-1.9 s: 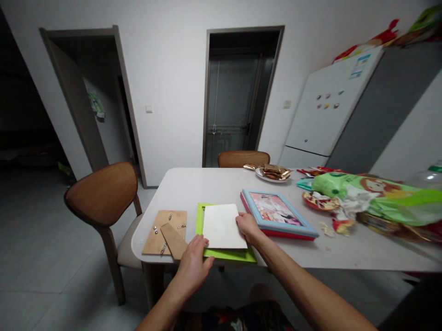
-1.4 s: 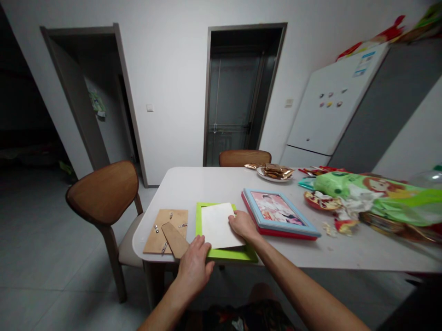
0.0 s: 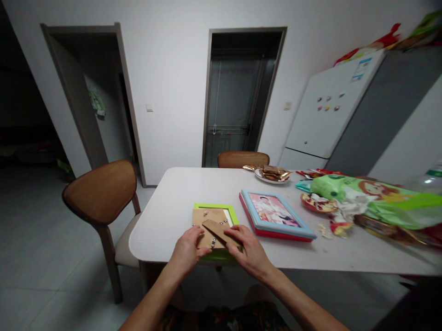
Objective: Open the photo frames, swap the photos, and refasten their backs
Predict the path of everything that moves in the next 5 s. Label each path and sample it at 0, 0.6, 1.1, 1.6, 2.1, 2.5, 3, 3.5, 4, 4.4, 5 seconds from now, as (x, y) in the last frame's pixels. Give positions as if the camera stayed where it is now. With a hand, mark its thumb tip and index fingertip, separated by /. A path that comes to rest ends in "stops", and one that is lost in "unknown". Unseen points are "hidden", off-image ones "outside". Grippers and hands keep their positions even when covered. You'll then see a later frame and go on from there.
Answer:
lime green photo frame: (217, 232) (221, 229) (219, 230) (216, 232) (218, 231) (217, 232) (215, 233) (214, 233) (214, 231) (218, 233) (247, 196)
left hand: (207, 250)/(206, 231) (216, 251)/(213, 244) (215, 261)/(213, 244) (215, 261)/(212, 244) (215, 261)/(213, 245) (215, 261)/(213, 243) (212, 264)/(210, 249) (212, 266)/(210, 245) (212, 265)/(210, 243) (215, 269)/(217, 249) (245, 219)/(233, 209)
right hand: (229, 243)/(222, 232) (235, 247)/(228, 237) (229, 225)/(229, 226) (229, 234)/(225, 230) (223, 261)/(218, 251) (223, 264)/(215, 251) (204, 235)/(202, 234) (213, 217)/(209, 214) (212, 210)/(211, 210) (220, 205)/(218, 207) (234, 216)/(226, 211)

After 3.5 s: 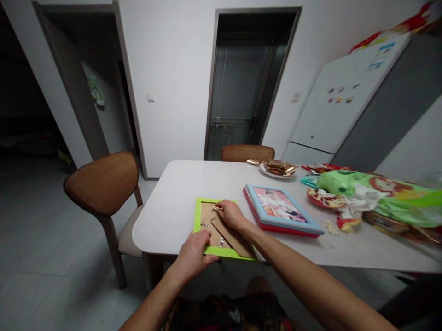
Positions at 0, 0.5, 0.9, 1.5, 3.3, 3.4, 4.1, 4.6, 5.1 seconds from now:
lime green photo frame: (222, 228) (222, 227) (223, 229) (246, 193) (219, 179) (219, 180) (225, 172) (225, 172) (220, 179)
photo of woman in yellow dress: hidden hidden hidden hidden (218, 179) (218, 179) (225, 171) (225, 171) (220, 177)
light blue photo frame: (280, 207) (280, 207) (280, 207) (280, 207) (220, 196) (220, 196) hidden hidden hidden
red photo frame: (280, 230) (280, 230) (280, 230) (280, 230) (220, 199) (220, 199) (217, 188) stops
left hand: (217, 260)/(215, 239) (216, 259)/(214, 237) (219, 263)/(222, 244) (256, 214)/(242, 204) (205, 186)/(199, 183) (202, 187)/(194, 183) (236, 179)/(222, 164) (211, 160)/(225, 181) (212, 191)/(216, 197)
right hand: (217, 211)/(213, 208) (215, 204)/(215, 204) (225, 199)/(223, 202) (241, 211)/(232, 206) (234, 183)/(232, 181) (237, 181)/(240, 177) (234, 181)/(235, 164) (235, 161)/(232, 181) (218, 193)/(218, 186)

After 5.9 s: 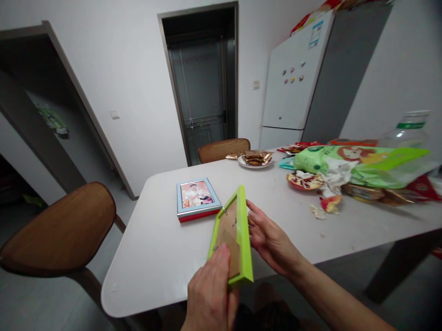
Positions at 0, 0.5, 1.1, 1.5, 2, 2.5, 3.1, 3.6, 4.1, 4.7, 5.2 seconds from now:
lime green photo frame: (232, 237) (218, 255) (212, 239) (210, 235) (209, 237) (208, 237) (208, 238) (209, 238) (208, 237) (214, 241) (212, 238)
brown backing board with stand: (229, 239) (216, 249) (209, 235) (204, 231) (202, 233) (202, 232) (201, 234) (200, 234) (202, 234) (191, 230) (158, 251)
left hand: (232, 284)/(231, 252) (235, 286)/(242, 269) (236, 267)/(239, 255) (206, 263)/(202, 245) (204, 277)/(198, 267) (204, 277)/(197, 268) (203, 280)/(197, 269) (203, 279)/(197, 270) (203, 279)/(197, 270) (188, 243)/(181, 231) (146, 258)/(142, 247)
right hand: (250, 210)/(241, 198) (233, 235)/(226, 224) (227, 227)/(223, 217) (224, 225)/(221, 223) (219, 221)/(219, 219) (191, 235)/(193, 238) (201, 213)/(201, 215) (213, 246)/(205, 244) (213, 246)/(208, 234) (203, 241)/(198, 230) (227, 229)/(227, 218)

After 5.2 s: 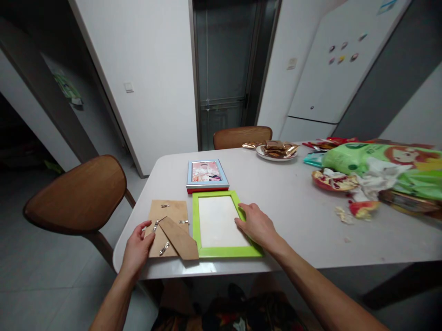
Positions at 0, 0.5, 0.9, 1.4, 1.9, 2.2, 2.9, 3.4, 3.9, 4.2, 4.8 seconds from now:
lime green photo frame: (222, 223) (228, 228) (231, 223) (232, 226) (234, 227) (233, 227) (229, 229) stops
photo of woman in yellow dress: (220, 222) (226, 225) (227, 216) (190, 221) (195, 226) (195, 226) (192, 208) (221, 222) (227, 222) (227, 221) (221, 227)
left hand: (156, 233)/(152, 222) (160, 230)/(159, 220) (243, 245)/(237, 218) (174, 229)/(168, 214) (175, 242)/(174, 232) (175, 243)/(175, 233) (194, 235)/(198, 212) (207, 232)/(198, 214) (220, 252)/(218, 233) (222, 252)/(220, 236) (185, 249)/(184, 233)
right hand: (240, 217)/(240, 206) (247, 216)/(244, 201) (241, 209)/(244, 191) (250, 212)/(248, 200) (250, 214)/(250, 205) (248, 213)/(247, 203) (202, 201)/(205, 183) (236, 212)/(230, 199) (242, 210)/(232, 202) (240, 207)/(240, 206) (227, 214)/(226, 200)

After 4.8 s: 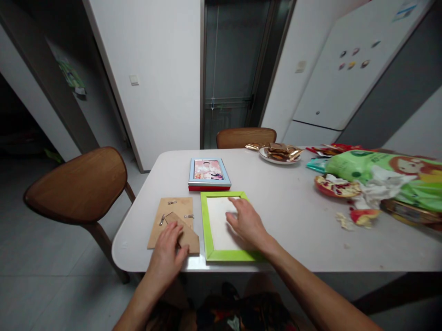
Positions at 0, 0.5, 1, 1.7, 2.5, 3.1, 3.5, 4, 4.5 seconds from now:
brown backing board with stand: (173, 222) (170, 225) (183, 205) (227, 220) stops
left hand: (184, 245)/(184, 229) (170, 248)/(167, 230) (181, 233)/(179, 207) (224, 244)/(226, 234) (226, 260)/(223, 238) (225, 261)/(223, 239) (224, 261)/(221, 238) (222, 260)/(221, 241) (222, 260)/(221, 246)
right hand: (228, 213)/(228, 199) (179, 245)/(178, 226) (205, 225)/(197, 204) (247, 239)/(238, 228) (243, 210)/(238, 212) (246, 215)/(241, 216) (236, 249)/(226, 243) (230, 230)/(222, 224) (215, 225)/(210, 223)

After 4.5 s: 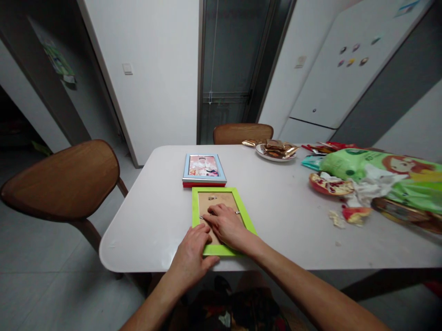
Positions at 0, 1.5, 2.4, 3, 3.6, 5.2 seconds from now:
lime green photo frame: (222, 221) (223, 221) (240, 212) (264, 221) (273, 204) (277, 208)
photo of woman in yellow dress: hidden hidden hidden (263, 217) (272, 201) (276, 205)
light blue photo frame: (204, 166) (204, 166) (204, 166) (204, 166) (204, 166) (215, 214)
left hand: (215, 259)/(215, 245) (216, 258)/(214, 241) (255, 210)/(232, 185) (254, 220)/(249, 197) (260, 215)/(260, 206) (224, 247)/(232, 223)
right hand: (209, 223)/(204, 221) (240, 198)/(238, 197) (252, 209)/(237, 189) (280, 224)/(279, 208) (294, 201)/(291, 195) (236, 197)/(232, 185)

